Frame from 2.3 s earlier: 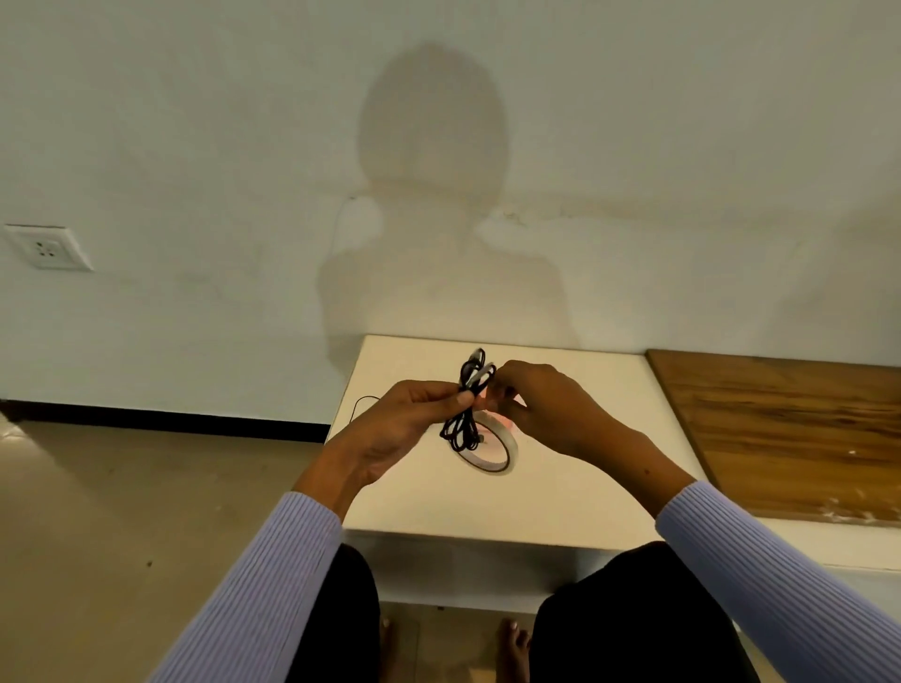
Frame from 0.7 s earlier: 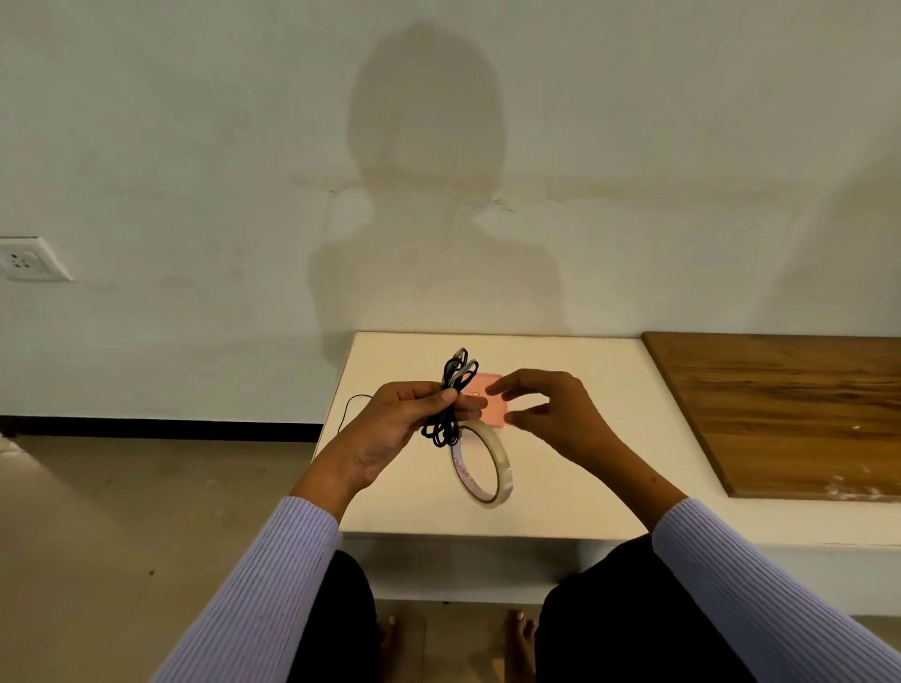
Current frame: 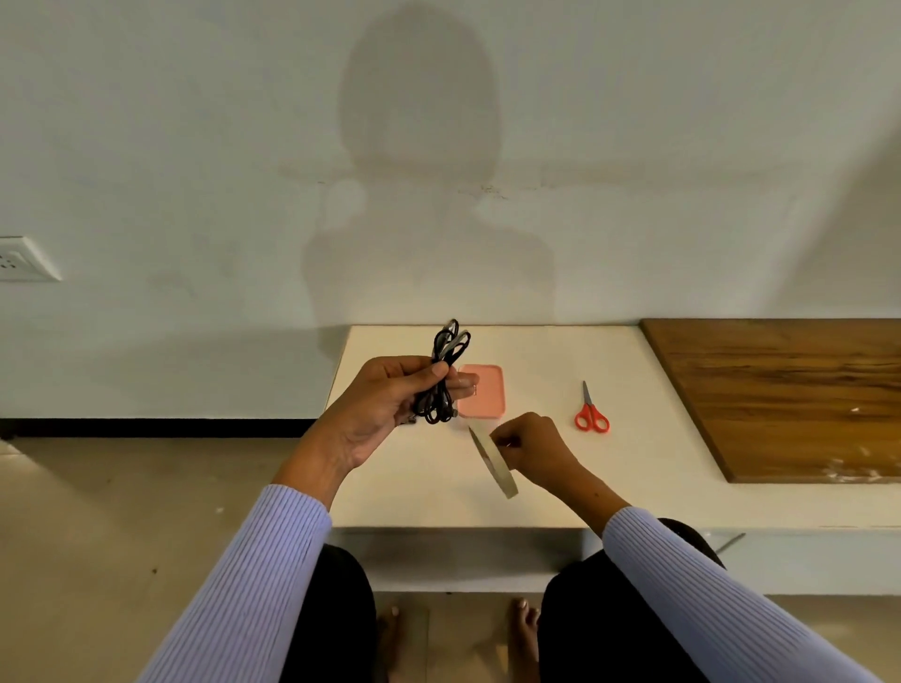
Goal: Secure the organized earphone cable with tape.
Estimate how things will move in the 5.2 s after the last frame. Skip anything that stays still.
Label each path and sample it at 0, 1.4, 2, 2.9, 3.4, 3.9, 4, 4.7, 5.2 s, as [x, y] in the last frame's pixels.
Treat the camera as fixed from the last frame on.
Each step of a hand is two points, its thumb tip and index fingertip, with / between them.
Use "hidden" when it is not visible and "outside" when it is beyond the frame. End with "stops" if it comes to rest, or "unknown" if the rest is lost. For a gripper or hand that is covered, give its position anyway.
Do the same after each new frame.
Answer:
bundled black earphone cable: [441, 372] [473, 371] [456, 371] [441, 371] [444, 367] [455, 369] [455, 369] [440, 369] [447, 429]
roll of clear tape: [493, 460] [474, 450] [465, 451] [461, 453] [452, 451] [460, 451] [461, 449] [509, 465] [509, 465]
red-handled scissors: [588, 408] [580, 431] [527, 449] [519, 452] [477, 456] [467, 436] [465, 436] [484, 438] [544, 451]
left hand: [447, 367]/[462, 376] [479, 365]/[490, 369] [463, 368]/[474, 366] [445, 369]/[457, 367] [446, 368]/[459, 368] [457, 369]/[469, 370] [456, 368]/[469, 369] [439, 370]/[451, 367] [456, 423]/[461, 426]
right hand: [496, 447]/[488, 434] [552, 458]/[550, 453] [536, 459]/[535, 463] [516, 480]/[513, 468] [464, 449]/[428, 478] [467, 426]/[415, 439] [465, 423]/[418, 439] [475, 432]/[451, 451] [546, 434]/[510, 455]

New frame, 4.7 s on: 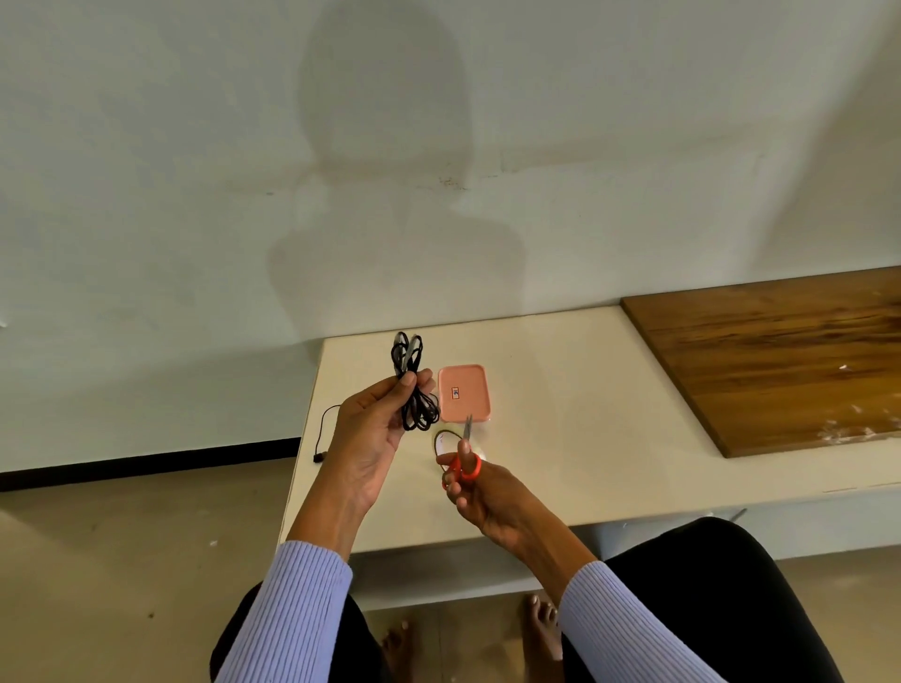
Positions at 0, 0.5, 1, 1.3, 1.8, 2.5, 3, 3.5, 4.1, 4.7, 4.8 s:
bundled black earphone cable: [412, 382] [427, 444] [472, 448] [486, 445] [437, 418] [432, 450] [410, 451] [424, 455] [412, 455] [449, 471] [455, 472]
red-handled scissors: [466, 451] [533, 454] [558, 442] [567, 421] [553, 416] stops
left hand: [412, 383]/[425, 377] [435, 437]/[442, 438] [472, 441]/[488, 438] [486, 442]/[501, 436] [447, 420]/[449, 414] [436, 445]/[448, 445] [412, 444]/[424, 444] [429, 451]/[450, 450] [416, 449]/[427, 447] [456, 480]/[470, 465] [458, 479]/[474, 467]
right hand: [459, 442]/[436, 464] [535, 433]/[500, 459] [572, 411]/[522, 434] [567, 391]/[538, 430] [556, 431]/[569, 407] [489, 422]/[490, 443] [467, 466]/[463, 455] [459, 458]/[457, 463] [462, 443]/[464, 446] [450, 471]/[453, 474] [455, 468]/[459, 471]

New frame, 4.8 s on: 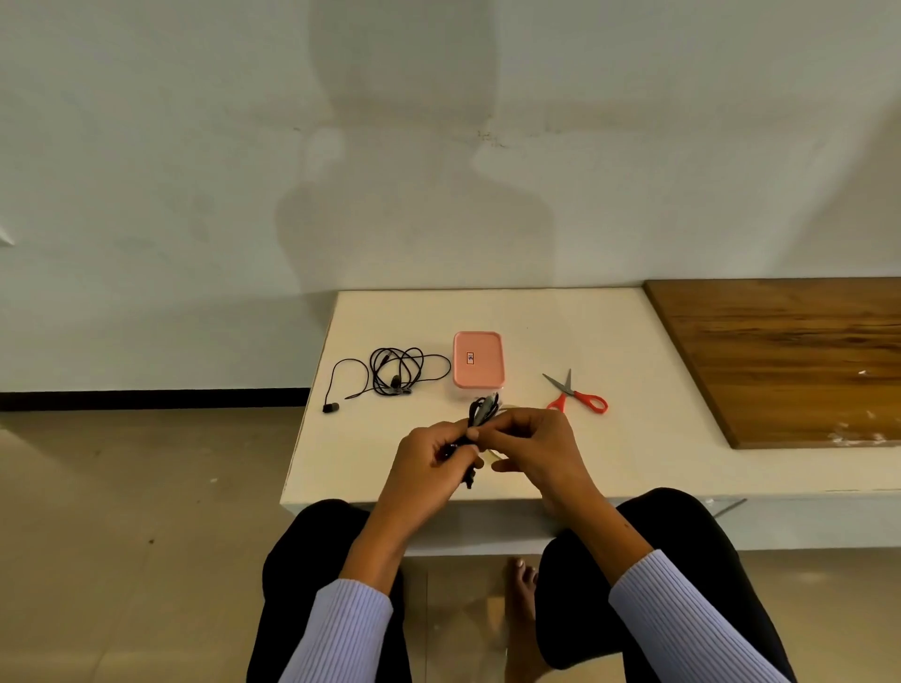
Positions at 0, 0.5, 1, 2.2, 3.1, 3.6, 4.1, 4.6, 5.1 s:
bundled black earphone cable: [470, 434] [469, 432] [469, 420] [480, 433] [483, 425] [477, 417] [476, 416] [480, 431] [482, 417]
left hand: [472, 441]/[489, 431] [462, 414]/[484, 422] [463, 405]/[484, 418] [479, 434]/[490, 443] [479, 415]/[500, 442] [473, 408]/[486, 434] [465, 407]/[479, 434] [474, 418]/[495, 443] [480, 410]/[499, 431]
right hand: [471, 430]/[474, 434] [477, 427]/[472, 426] [479, 422]/[478, 423] [484, 431]/[478, 434] [486, 428]/[480, 427] [487, 426]/[468, 420] [486, 424]/[471, 417] [483, 433]/[480, 437] [491, 422]/[476, 414]

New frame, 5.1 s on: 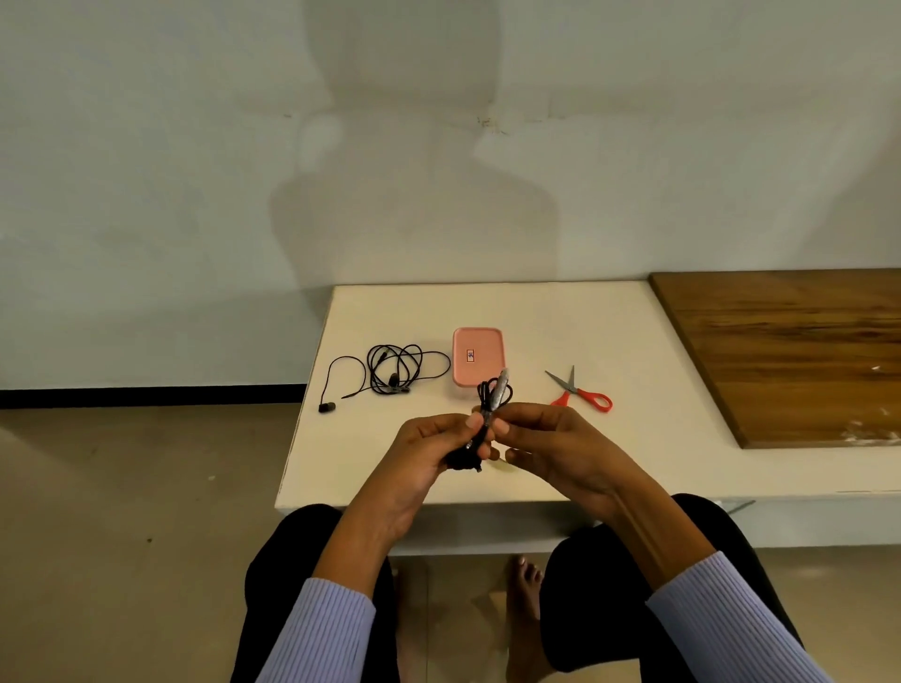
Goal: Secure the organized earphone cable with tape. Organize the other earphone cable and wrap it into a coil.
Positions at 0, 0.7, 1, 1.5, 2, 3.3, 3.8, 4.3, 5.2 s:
bundled black earphone cable: [483, 421] [494, 393] [496, 395] [495, 405] [498, 412] [485, 396] [494, 393] [500, 391] [310, 428]
left hand: [481, 414]/[501, 436] [501, 384]/[515, 399] [478, 380]/[516, 418] [496, 385]/[508, 440] [502, 411]/[513, 413] [473, 389]/[503, 432] [480, 393]/[512, 419] [446, 377]/[479, 416] [258, 411]/[281, 414]
right hand: [492, 426]/[476, 418] [512, 387]/[494, 385] [514, 401]/[489, 399] [508, 405]/[493, 418] [505, 407]/[492, 412] [493, 402]/[472, 412] [499, 406]/[485, 413] [502, 386]/[482, 384] [329, 437]/[345, 434]

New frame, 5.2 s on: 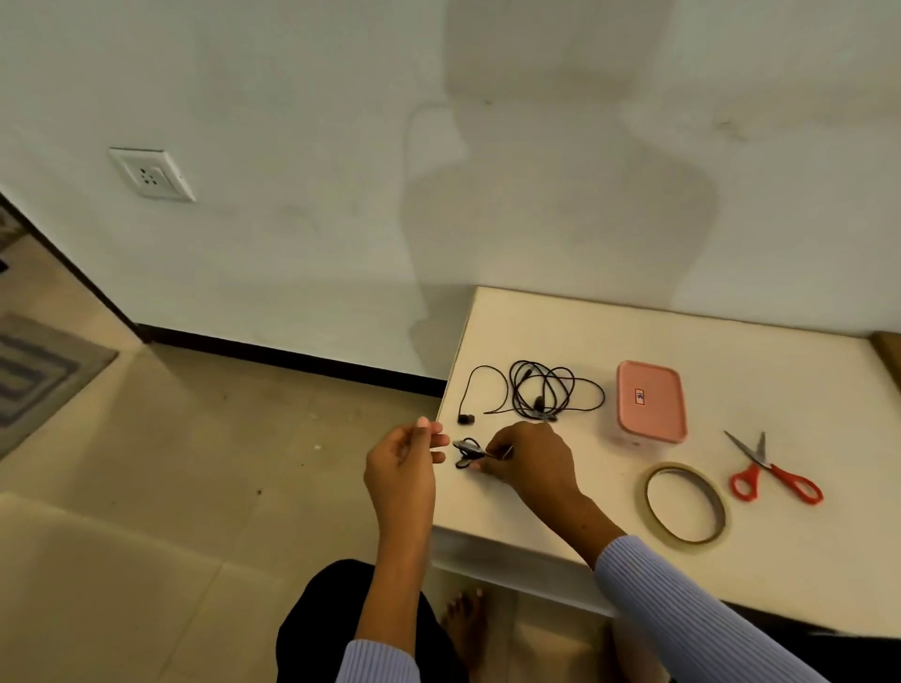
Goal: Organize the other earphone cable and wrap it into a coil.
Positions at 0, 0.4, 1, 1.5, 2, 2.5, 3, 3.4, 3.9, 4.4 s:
bundled black earphone cable: [479, 455] [504, 462] stops
black wired earphones: [536, 390] [536, 390] [533, 375] [601, 356] [609, 418] [620, 430] [616, 439] [615, 437] [630, 444] [649, 428]
left hand: [419, 420]/[440, 427] [442, 414]/[465, 422] [482, 412]/[504, 421] [537, 390]/[555, 402] [589, 383]/[586, 370] [611, 400]/[588, 386] [605, 408]/[602, 394] [609, 406]/[602, 400] [641, 409]/[621, 377] [555, 348]/[562, 339]
right hand: [473, 456]/[486, 455] [529, 405]/[533, 408] [546, 387]/[531, 376] [606, 340]/[601, 323] [616, 413]/[616, 402] [654, 424]/[656, 415] [617, 414]/[620, 411] [614, 409]/[615, 408] [638, 405]/[633, 402] [687, 381]/[679, 379]

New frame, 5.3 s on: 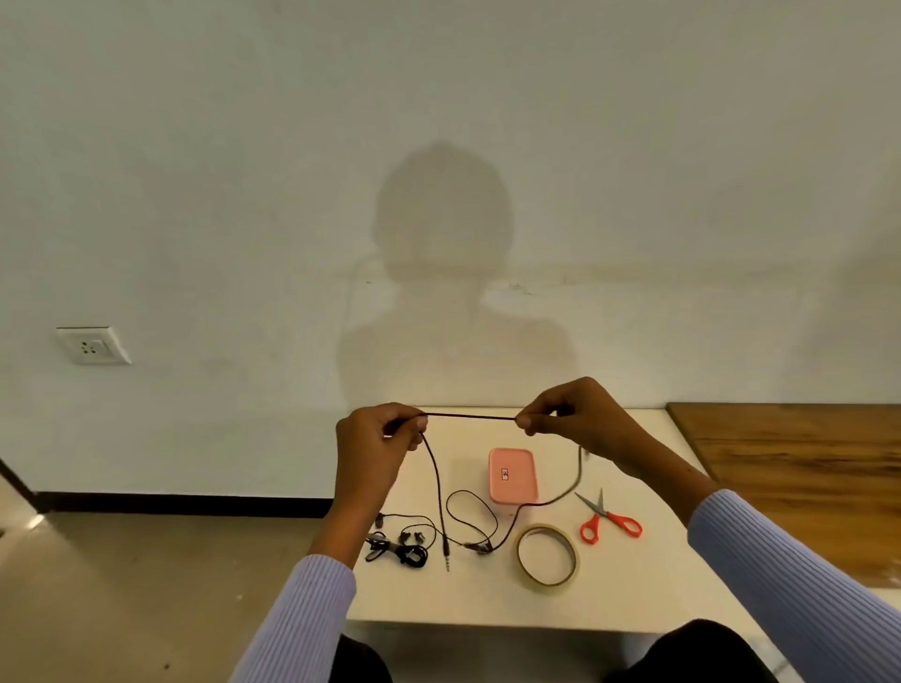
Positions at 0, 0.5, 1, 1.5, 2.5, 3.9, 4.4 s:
black wired earphones: [486, 472] [505, 496] [504, 488] [491, 484] [490, 489] [492, 483] [508, 483]
left hand: [419, 417]/[428, 418] [489, 430]/[485, 399] [432, 434]/[441, 416] [445, 422]/[458, 429] [421, 423]/[430, 417] [465, 410]/[473, 404] [475, 407]/[466, 390]
right hand: [517, 419]/[517, 422] [495, 416]/[496, 419] [537, 421]/[537, 424] [516, 428]/[516, 430] [536, 419]/[536, 421] [501, 422]/[497, 416] [502, 401]/[497, 405]

